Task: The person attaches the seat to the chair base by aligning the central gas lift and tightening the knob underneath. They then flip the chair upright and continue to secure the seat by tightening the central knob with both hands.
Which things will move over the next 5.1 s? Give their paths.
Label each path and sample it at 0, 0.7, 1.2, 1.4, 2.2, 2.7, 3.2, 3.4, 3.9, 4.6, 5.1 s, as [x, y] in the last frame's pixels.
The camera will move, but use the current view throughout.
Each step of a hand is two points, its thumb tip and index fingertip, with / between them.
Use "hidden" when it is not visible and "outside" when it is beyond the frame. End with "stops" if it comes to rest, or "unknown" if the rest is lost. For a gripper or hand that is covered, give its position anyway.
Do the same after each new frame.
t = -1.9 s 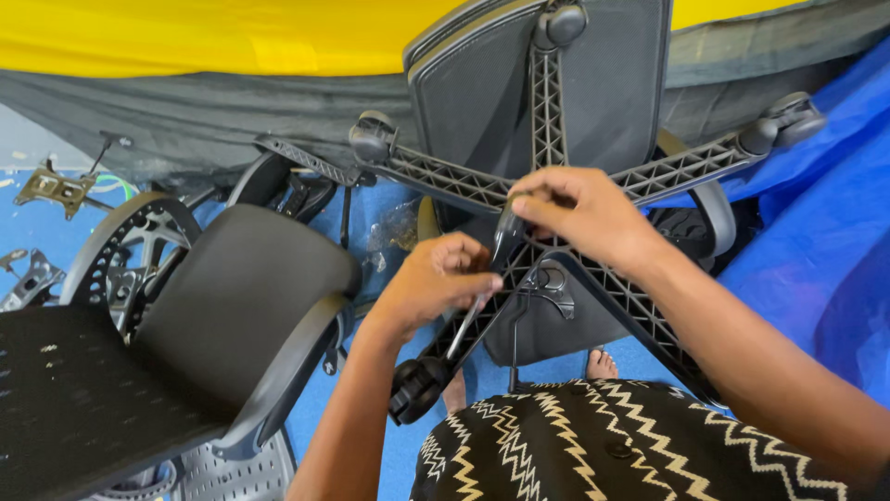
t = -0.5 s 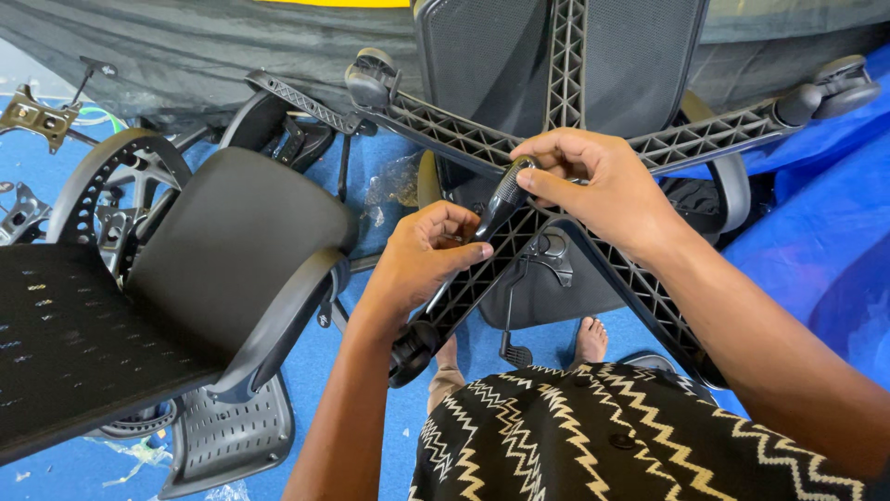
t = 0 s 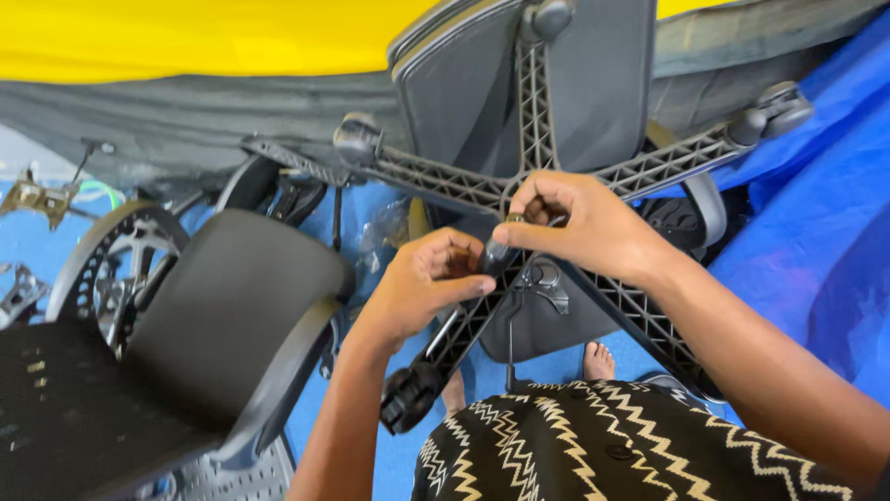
black-handled screwdriver: [478, 285] [500, 270] [471, 290] [465, 298] [480, 290] [486, 286] [487, 291] [488, 291] [493, 283] [477, 289] [477, 283]
left hand: [489, 286]/[482, 260] [493, 294]/[509, 270] [457, 335]/[468, 321] [450, 347]/[461, 331] [500, 268]/[496, 245] [513, 255]/[503, 240] [510, 261]/[508, 252] [516, 283]/[507, 256] [494, 303]/[497, 279] [464, 330]/[470, 314] [480, 312]/[475, 291]
right hand: [501, 236]/[512, 225] [540, 207]/[534, 195] [504, 224]/[499, 200] [490, 238]/[483, 216] [507, 234]/[492, 219] [523, 236]/[512, 224] [525, 230]/[511, 225] [521, 231]/[528, 236] [538, 213]/[523, 204] [507, 232]/[489, 210] [505, 223]/[492, 210]

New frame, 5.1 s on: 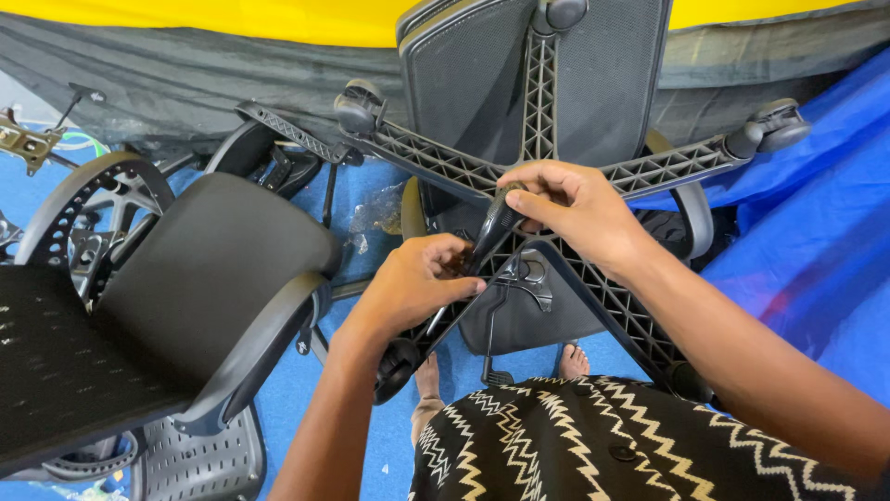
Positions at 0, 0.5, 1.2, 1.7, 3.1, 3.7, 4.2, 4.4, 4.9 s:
black-handled screwdriver: [478, 259] [480, 264] [486, 264] [478, 271] [491, 276] [485, 282] stops
left hand: [478, 288]/[475, 268] [484, 286]/[482, 270] [484, 289]/[475, 268] [486, 295]/[472, 263] [520, 263]/[513, 243] [528, 259]/[511, 228] [527, 252]/[519, 233] [523, 249]/[507, 226] [528, 254]/[516, 230]
right hand: [512, 200]/[500, 188] [521, 212]/[516, 209] [522, 219]/[517, 216] [514, 224]/[497, 197] [540, 224]/[526, 218] [515, 211]/[525, 218] [517, 210]/[524, 219] [524, 215]/[530, 216] [520, 218]/[535, 224]

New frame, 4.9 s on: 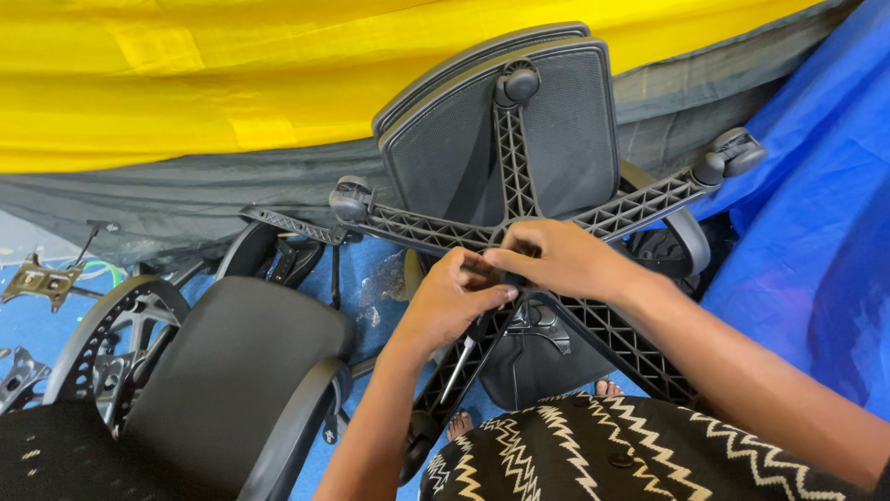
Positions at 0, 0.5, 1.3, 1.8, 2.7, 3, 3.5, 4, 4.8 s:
left hand: [510, 290]/[496, 268] [503, 293]/[490, 275] [499, 285]/[501, 280] [501, 290]/[498, 282] [485, 286]/[491, 284] [498, 305]/[486, 281] [506, 304]/[494, 280] [505, 301]/[490, 276] [510, 309]/[498, 285]
right hand: [495, 258]/[511, 260] [497, 258]/[515, 257] [495, 262]/[498, 260] [497, 261]/[507, 262] [498, 261]/[501, 258] [489, 257]/[535, 264] [498, 258]/[522, 265] [498, 263]/[511, 263] [503, 260]/[516, 269]

